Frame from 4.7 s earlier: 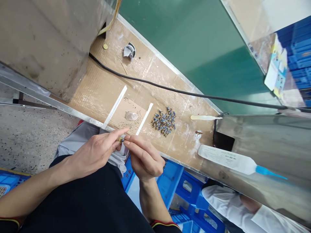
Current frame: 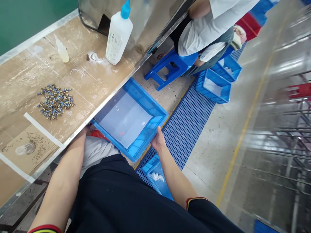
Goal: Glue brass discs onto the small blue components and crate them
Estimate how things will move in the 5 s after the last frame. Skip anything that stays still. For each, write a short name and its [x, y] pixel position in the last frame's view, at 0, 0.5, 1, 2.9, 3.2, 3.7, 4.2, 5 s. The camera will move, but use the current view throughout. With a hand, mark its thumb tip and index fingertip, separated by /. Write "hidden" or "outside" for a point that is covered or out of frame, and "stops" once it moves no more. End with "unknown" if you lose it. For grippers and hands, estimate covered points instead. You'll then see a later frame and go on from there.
blue plastic crate with white liner: [129, 118] [128, 121] [125, 128] [106, 152] stops
brass disc: hidden hidden hidden hidden hidden hidden [35, 221] [37, 189]
small blue component: hidden hidden hidden hidden hidden hidden [31, 154] [27, 162]
right hand: [156, 125]/[152, 126] [149, 125]/[147, 126] [147, 125]/[146, 127] [53, 141]/[54, 142] [56, 138]/[55, 138] [53, 138]/[52, 139] [33, 152]/[30, 154] [31, 157]/[25, 164]

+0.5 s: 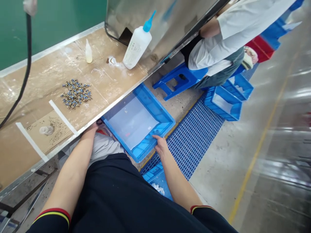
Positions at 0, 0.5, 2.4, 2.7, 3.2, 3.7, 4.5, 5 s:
blue plastic crate with white liner: [135, 122] [133, 126] [113, 144] stops
brass disc: hidden hidden hidden hidden hidden [46, 194] [50, 165] [49, 166]
small blue component: hidden hidden hidden hidden hidden [52, 133] [47, 139] [47, 138]
right hand: [156, 129]/[154, 130] [154, 128]/[152, 130] [70, 126]/[69, 128] [72, 123]/[71, 124] [70, 123]/[69, 124] [54, 131]/[51, 132] [51, 136]/[45, 140] [49, 135]/[47, 139]

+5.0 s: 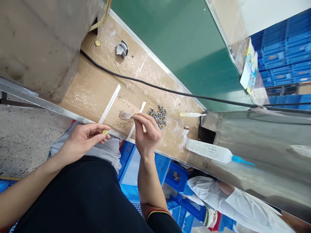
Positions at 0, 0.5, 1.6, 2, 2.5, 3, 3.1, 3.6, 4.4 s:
brass disc: [105, 132] [105, 132] [111, 133] [112, 135] [113, 136] [113, 138] [114, 138] [115, 140] [118, 142]
small blue component: [132, 117] [133, 117] [122, 132] [117, 135] [116, 137] [116, 138] [117, 137] [118, 141] [121, 146]
left hand: [109, 134]/[111, 129] [109, 134]/[110, 129] [114, 136]/[116, 128] [113, 137]/[119, 130] [113, 139]/[120, 130] [112, 140]/[122, 131] [112, 141]/[121, 131] [112, 141]/[120, 134] [115, 145]/[123, 137]
right hand: [137, 119]/[132, 117] [138, 118]/[134, 116] [128, 134]/[127, 133] [121, 137]/[119, 136] [122, 137]/[119, 138] [120, 140]/[119, 139] [120, 141]/[119, 140] [119, 146]/[121, 145] [123, 149]/[128, 148]

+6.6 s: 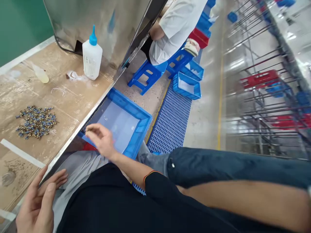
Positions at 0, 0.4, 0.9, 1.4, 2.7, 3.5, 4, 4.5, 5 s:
small blue component: [86, 132] [90, 127] hidden hidden hidden hidden hidden hidden hidden
brass disc: hidden hidden hidden hidden hidden hidden outside outside [16, 228]
small blue component: hidden hidden hidden hidden hidden hidden hidden [46, 147] [26, 168]
right hand: [85, 134]/[83, 130] [89, 129]/[86, 127] [83, 131]/[85, 129] [84, 132]/[86, 131] unknown

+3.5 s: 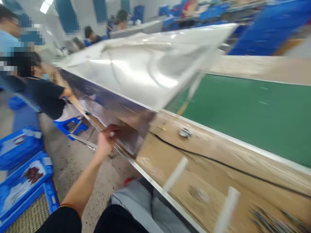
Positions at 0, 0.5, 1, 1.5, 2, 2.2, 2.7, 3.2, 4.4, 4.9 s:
brass disc: hidden [154, 195] [178, 196] [182, 204] [183, 192] [182, 191] [181, 192] [181, 192] [185, 196] [190, 203]
small blue component: hidden hidden [250, 224] [233, 210] [228, 208] [217, 198] [206, 190] [207, 191] [216, 202] [197, 203]

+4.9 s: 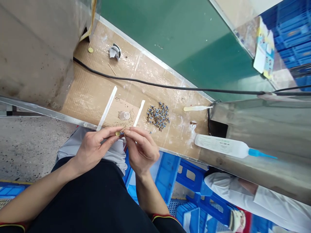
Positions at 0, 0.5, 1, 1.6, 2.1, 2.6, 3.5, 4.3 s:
brass disc: [118, 133] [118, 135] [118, 138] [122, 142] [127, 145] [137, 144] hidden hidden
small blue component: [122, 133] [121, 135] [120, 139] [124, 144] [129, 150] [137, 148] hidden hidden
left hand: [119, 137]/[124, 128] [118, 137]/[124, 128] [118, 142]/[126, 130] [118, 142]/[126, 138] [123, 146]/[136, 135] [135, 145]/[135, 131] [141, 155]/[134, 133] [125, 146]/[120, 130]
right hand: [128, 134]/[124, 132] [127, 135]/[122, 133] [125, 142]/[122, 139] [129, 149]/[134, 143] [129, 145]/[130, 146] [140, 149]/[144, 146] [143, 134]/[143, 135] [174, 153]/[165, 152]

